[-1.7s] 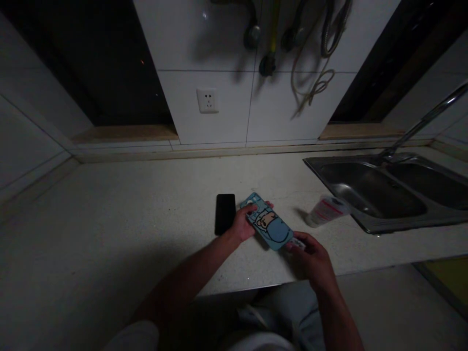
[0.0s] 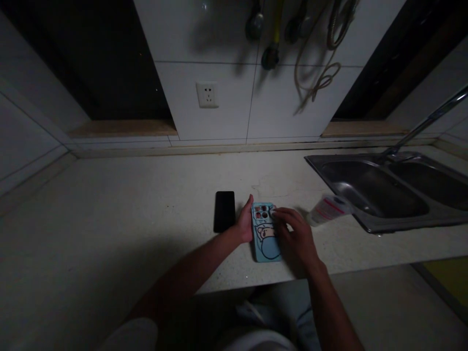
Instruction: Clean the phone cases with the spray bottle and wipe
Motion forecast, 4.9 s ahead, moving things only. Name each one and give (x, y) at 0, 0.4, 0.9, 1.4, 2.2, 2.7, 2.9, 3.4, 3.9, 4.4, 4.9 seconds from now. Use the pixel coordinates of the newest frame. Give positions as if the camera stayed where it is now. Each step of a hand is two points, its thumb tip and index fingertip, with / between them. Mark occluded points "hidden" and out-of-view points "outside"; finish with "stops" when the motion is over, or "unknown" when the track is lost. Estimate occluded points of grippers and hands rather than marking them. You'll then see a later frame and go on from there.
light blue cartoon phone case: (265, 232) (258, 219) (264, 228) (261, 224) (267, 215) (278, 222) (279, 229) stops
white smartphone with black screen: (224, 211) (224, 211) (224, 211) (224, 211) (224, 211) (229, 219) (226, 212) (232, 203) (241, 203) (238, 186) (239, 199)
small white wipe: (274, 211) hidden hidden hidden hidden (289, 234) (296, 228) (243, 192) (254, 177) (239, 193) (242, 218)
left hand: (252, 196)/(273, 206) (245, 195)/(266, 200) (250, 196)/(269, 204) (249, 197)/(268, 203) (248, 193)/(260, 199) (242, 199)/(234, 190) (237, 212)/(222, 202) (240, 201)/(236, 194) (223, 186)/(248, 192) stops
right hand: (279, 221)/(272, 215) (263, 236)/(253, 230) (279, 241)/(270, 233) (259, 262)/(248, 257) (269, 238)/(268, 238) (287, 230)/(292, 240) (293, 227)/(292, 230) (244, 197)/(245, 186) (258, 183)/(253, 177) (230, 218)/(225, 201) (247, 234)/(238, 225)

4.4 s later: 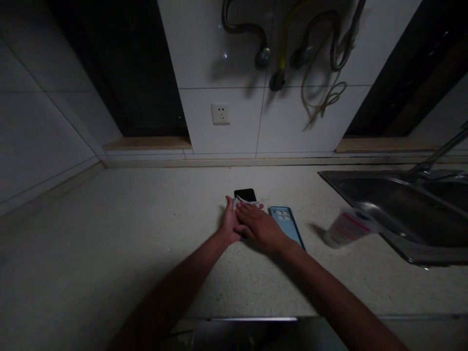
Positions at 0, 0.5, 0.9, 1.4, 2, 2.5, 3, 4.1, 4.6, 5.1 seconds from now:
white smartphone with black screen: (246, 197) (246, 210) (247, 213) (247, 213) (251, 215) (253, 219) (251, 218) (249, 222) (250, 224) (245, 222)
small white wipe: (246, 204) (249, 230) (250, 202) (249, 200) (264, 199) (268, 198) (268, 195) (255, 195) (257, 199) (252, 205)
left hand: (229, 197)/(259, 203) (231, 198)/(256, 201) (234, 197)/(256, 200) (231, 196)/(255, 201) (235, 196)/(259, 201) (238, 197)/(263, 205) (246, 201)/(266, 210) (256, 208)/(254, 210) (245, 199)/(258, 208) (230, 196)/(253, 199)
right hand: (236, 229)/(232, 211) (254, 249)/(245, 239) (250, 217)/(249, 200) (257, 209)/(247, 201) (267, 196)/(266, 193) (260, 200)/(262, 195) (264, 202)/(270, 191) (262, 201)/(259, 193) (257, 205)/(256, 196) (250, 220)/(241, 216)

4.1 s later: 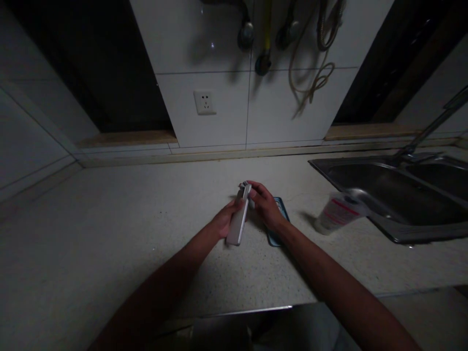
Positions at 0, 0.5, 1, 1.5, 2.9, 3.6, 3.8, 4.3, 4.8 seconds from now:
white smartphone with black screen: (238, 214) (239, 217) (236, 215) (239, 217) (237, 221) (236, 221) (236, 204) (236, 215) (238, 216)
small white wipe: (244, 186) (246, 190) (241, 197) (246, 188) hidden (233, 194) (227, 209) (234, 210) (242, 210)
left hand: (245, 200)/(243, 202) (234, 192)/(247, 200) (219, 190)/(243, 191) (227, 189)/(249, 193) (224, 188)/(246, 191) stops
right hand: (250, 192)/(247, 184) (246, 197)/(245, 188) (239, 213)/(230, 209) (247, 202)/(240, 186) (237, 217)/(226, 213) (235, 217)/(227, 200) (230, 230)/(221, 224) (235, 222)/(242, 229) (242, 210)/(238, 208)

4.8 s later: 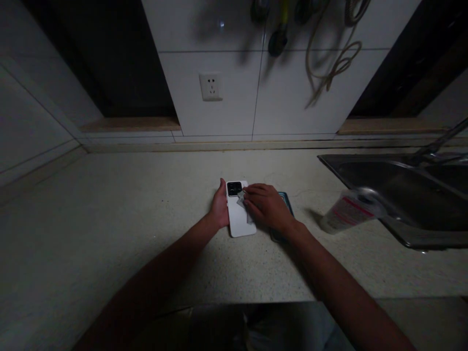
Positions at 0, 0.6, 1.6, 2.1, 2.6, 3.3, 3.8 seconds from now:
light blue cartoon phone case: (286, 205) (286, 205) (286, 205) (286, 205) (286, 205) (264, 218) (263, 219)
small white wipe: (244, 203) (235, 228) (264, 195) (284, 178) (288, 182) (294, 189) (294, 189)
left hand: (224, 180)/(248, 184) (223, 180)/(250, 186) (233, 183)/(251, 186) (237, 182)/(247, 189) (243, 187)/(240, 193) (245, 189)/(242, 191) (243, 194)/(239, 189)
right hand: (245, 203)/(240, 201) (236, 228)/(235, 229) (271, 181)/(271, 185) (283, 181)/(284, 174) (280, 193)/(285, 187) (267, 195)/(264, 195) (258, 192)/(255, 191)

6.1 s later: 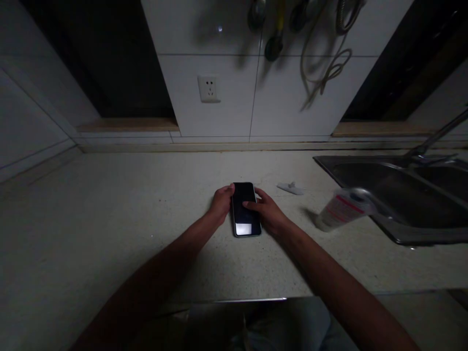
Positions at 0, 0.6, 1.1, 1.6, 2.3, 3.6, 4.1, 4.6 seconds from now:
light blue cartoon phone case: (248, 236) (248, 236) (247, 236) (245, 223) (242, 218) (251, 236) stops
white smartphone with black screen: (246, 209) (246, 208) (245, 209) (240, 199) (241, 198) (247, 210) (249, 214) (249, 214)
left hand: (237, 183)/(239, 189) (237, 184)/(239, 189) (236, 183)/(238, 189) (224, 181)/(227, 183) (229, 182)/(229, 184) (242, 192)/(236, 201) (233, 190)/(228, 201) (229, 194)/(228, 195)
right hand: (243, 204)/(247, 189) (243, 204)/(247, 189) (243, 204)/(246, 191) (240, 209)/(243, 198) (240, 211)/(242, 201) (250, 202)/(259, 216) (265, 200)/(269, 209) (271, 197)/(274, 205)

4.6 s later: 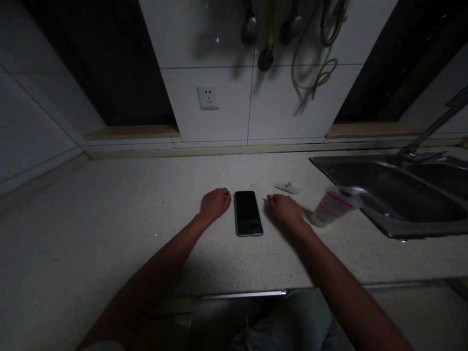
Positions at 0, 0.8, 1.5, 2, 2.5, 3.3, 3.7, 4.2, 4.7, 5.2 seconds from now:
light blue cartoon phone case: (249, 235) (239, 222) (241, 228) (243, 231) (243, 229) (245, 230) (249, 235) (239, 231) (245, 232) (249, 232)
white smartphone with black screen: (248, 213) (244, 200) (241, 202) (245, 205) (243, 203) (246, 206) (250, 209) (247, 203) (248, 204) (249, 207)
small white wipe: (287, 188) (287, 188) (287, 188) (287, 188) (287, 188) (272, 190) (253, 185) (237, 221) (246, 207) (245, 181)
left hand: (229, 195)/(228, 196) (249, 193)/(243, 183) (238, 186)/(254, 195) (233, 183)/(259, 192) (229, 183)/(254, 191) (234, 187)/(255, 194) (240, 188)/(256, 193) (235, 188)/(256, 194) (237, 187)/(256, 194) (239, 187)/(254, 191)
right hand: (269, 196)/(272, 204) (253, 198)/(250, 196) (271, 187)/(265, 189) (261, 192)/(258, 197) unknown

